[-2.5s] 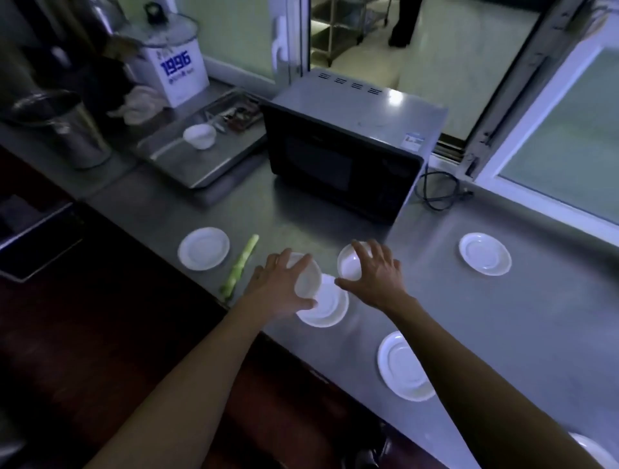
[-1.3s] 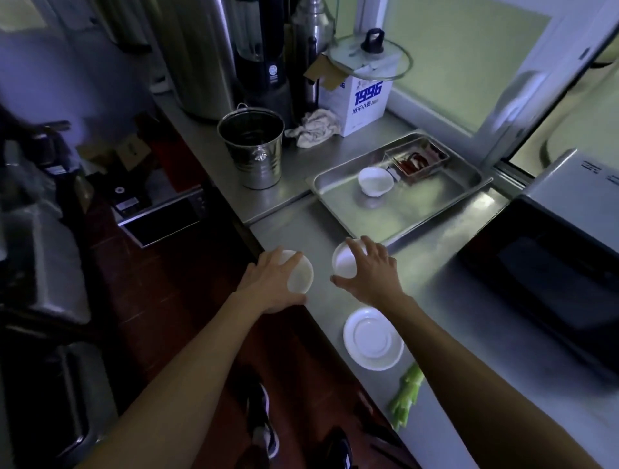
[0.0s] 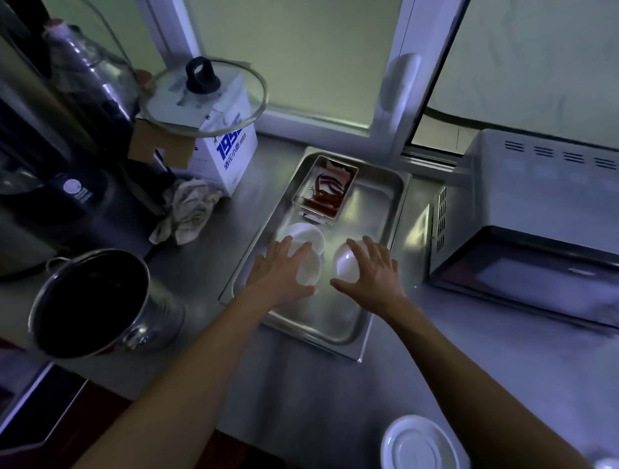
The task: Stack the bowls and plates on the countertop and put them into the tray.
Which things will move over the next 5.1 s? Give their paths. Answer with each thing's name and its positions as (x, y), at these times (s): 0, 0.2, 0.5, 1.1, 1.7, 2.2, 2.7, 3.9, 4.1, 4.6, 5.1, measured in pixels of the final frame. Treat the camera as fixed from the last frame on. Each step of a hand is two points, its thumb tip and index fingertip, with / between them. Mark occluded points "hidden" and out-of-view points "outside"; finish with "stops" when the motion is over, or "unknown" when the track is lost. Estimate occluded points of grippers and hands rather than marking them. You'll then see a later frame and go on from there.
small white bowl: (299, 264) (302, 248) (306, 237) (307, 240) (302, 241) hidden hidden hidden hidden hidden hidden
small white bowl: (355, 263) (358, 253) (356, 241) (354, 242) (331, 233) (300, 237) (303, 237) (302, 237) (302, 237) (302, 237) hidden
left hand: (317, 290)/(308, 241) (318, 275)/(310, 230) (321, 260)/(316, 218) (322, 266)/(321, 222) (298, 259)/(292, 218) (268, 248)/(266, 223) (267, 246)/(267, 227) (332, 286)/(333, 260) (357, 320)/(363, 291) (482, 444)/(497, 401) outside
right hand: (332, 281)/(351, 238) (334, 269)/(355, 230) (331, 255)/(352, 219) (330, 254)/(352, 221) (310, 248)/(329, 212) (283, 252)/(298, 217) (284, 253)/(296, 218) (372, 288)/(387, 265) (405, 334)/(425, 311) outside outside

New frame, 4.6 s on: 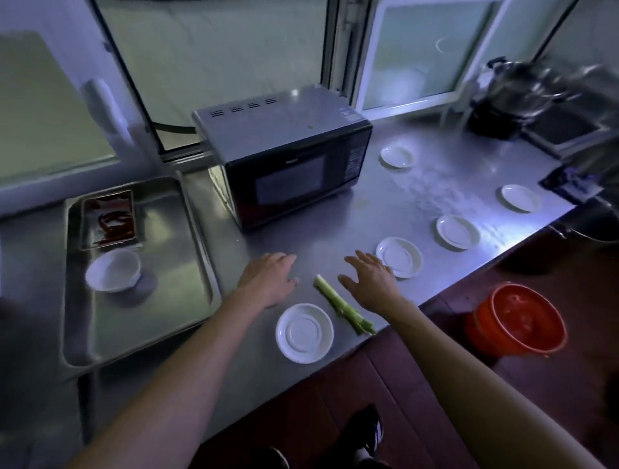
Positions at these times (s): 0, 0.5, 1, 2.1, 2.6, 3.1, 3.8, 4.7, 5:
small white plate: (458, 232) (458, 232) (458, 232) (460, 233) (473, 214) (483, 197) (494, 192) (464, 228) (446, 282)
small white plate: (520, 197) (520, 197) (520, 197) (520, 197) (520, 197) (520, 197) (520, 197) (471, 200) (450, 231)
left hand: (299, 276)/(294, 251) (443, 273)/(437, 255) (494, 258)/(486, 241) (477, 250)/(466, 216) (497, 228)/(476, 199) (503, 209)/(489, 182) (514, 202)/(496, 178) (492, 231)/(457, 206) (476, 280)/(432, 253)
right hand: (339, 275)/(347, 256) (474, 281)/(478, 267) (522, 268)/(522, 256) (491, 219)/(485, 210) (502, 205)/(494, 196) (513, 200)/(510, 186) (515, 212)/(505, 185) (477, 223)/(454, 192) (460, 260)/(428, 224)

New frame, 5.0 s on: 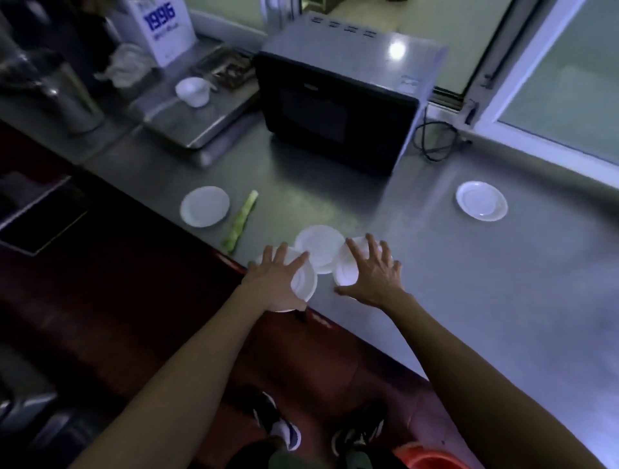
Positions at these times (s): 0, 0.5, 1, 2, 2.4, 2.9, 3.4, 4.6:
small white plate: (286, 279) (130, 263) (100, 202) (153, 104) (170, 108) (191, 118) (189, 116) hidden
small white plate: (361, 266) (218, 226) (182, 174) (208, 109) (213, 109) (222, 112) (211, 104) (198, 124)
left hand: (304, 308)/(307, 250) (166, 283)/(157, 228) (133, 225)/(127, 180) (166, 125)/(179, 94) (177, 130)/(195, 103) (198, 140)/(214, 115) (191, 129)/(200, 114) (157, 112)/(162, 112)
right hand: (333, 293)/(350, 239) (201, 259)/(205, 201) (165, 203)/(172, 155) (181, 120)/(206, 90) (184, 116)/(212, 88) (195, 118)/(223, 92) (185, 109)/(212, 82) (177, 119)/(200, 106)

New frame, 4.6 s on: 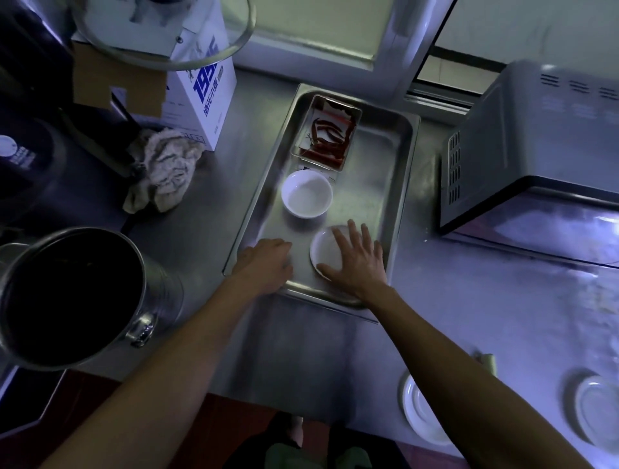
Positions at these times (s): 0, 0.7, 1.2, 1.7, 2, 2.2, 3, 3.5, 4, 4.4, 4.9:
small white plate: (600, 413) (600, 413) (600, 413) (618, 421) (590, 411) (586, 408) outside outside outside outside outside
left hand: (289, 265)/(285, 255) (442, 310)/(442, 284) outside outside outside (618, 463)/outside outside outside outside outside outside
right hand: (318, 264)/(336, 227) (483, 333)/(510, 304) outside outside outside outside outside outside outside outside outside

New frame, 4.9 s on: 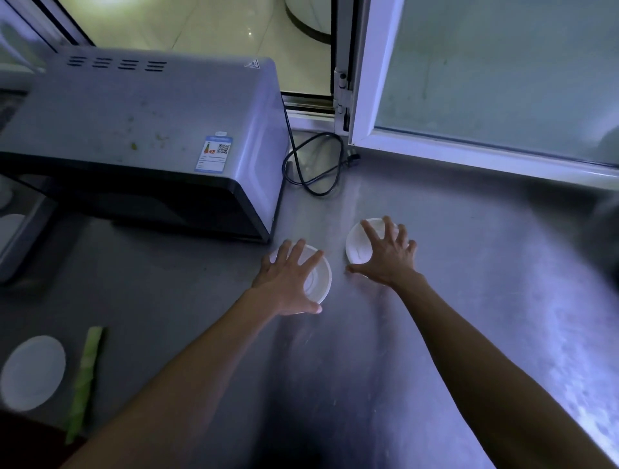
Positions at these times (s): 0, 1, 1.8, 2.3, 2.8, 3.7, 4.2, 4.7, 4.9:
small white plate: (300, 276) (24, 421) outside outside outside outside outside hidden hidden
small white plate: (374, 245) (134, 348) outside outside outside (12, 224) outside outside (0, 237)
left hand: (320, 310)/(321, 248) (66, 448)/(46, 368) outside outside outside (11, 259)/(17, 217) (7, 254)/(11, 219) outside outside
right hand: (346, 269)/(365, 222) (111, 395)/(116, 322) outside outside outside outside/(7, 201) outside/(0, 198) outside outside

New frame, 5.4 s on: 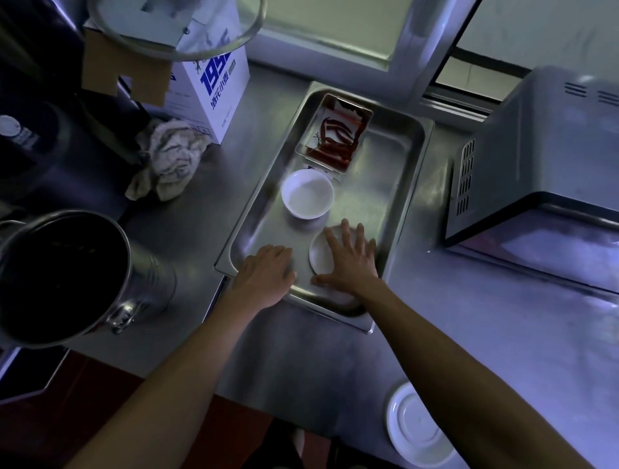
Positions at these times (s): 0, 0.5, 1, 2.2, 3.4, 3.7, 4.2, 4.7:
small white plate: (423, 424) (423, 424) (423, 424) (425, 422) (370, 397) (338, 340) (335, 263) (341, 253)
green vegetable stalk: hidden hidden hidden (484, 428) (444, 386) (412, 332) (385, 252) (393, 232)
left hand: (292, 271)/(288, 252) (320, 279)/(320, 254) (391, 392)/(388, 359) outside/(457, 404) (393, 452)/(405, 369) (363, 388)/(368, 308) (349, 302)/(353, 239) (359, 283)/(360, 230)
right hand: (312, 279)/(330, 226) (352, 276)/(369, 241) (436, 401)/(463, 363) (491, 454)/(492, 425) (442, 413)/(449, 383) (413, 355)/(415, 325) (387, 266)/(383, 235) (392, 245)/(394, 221)

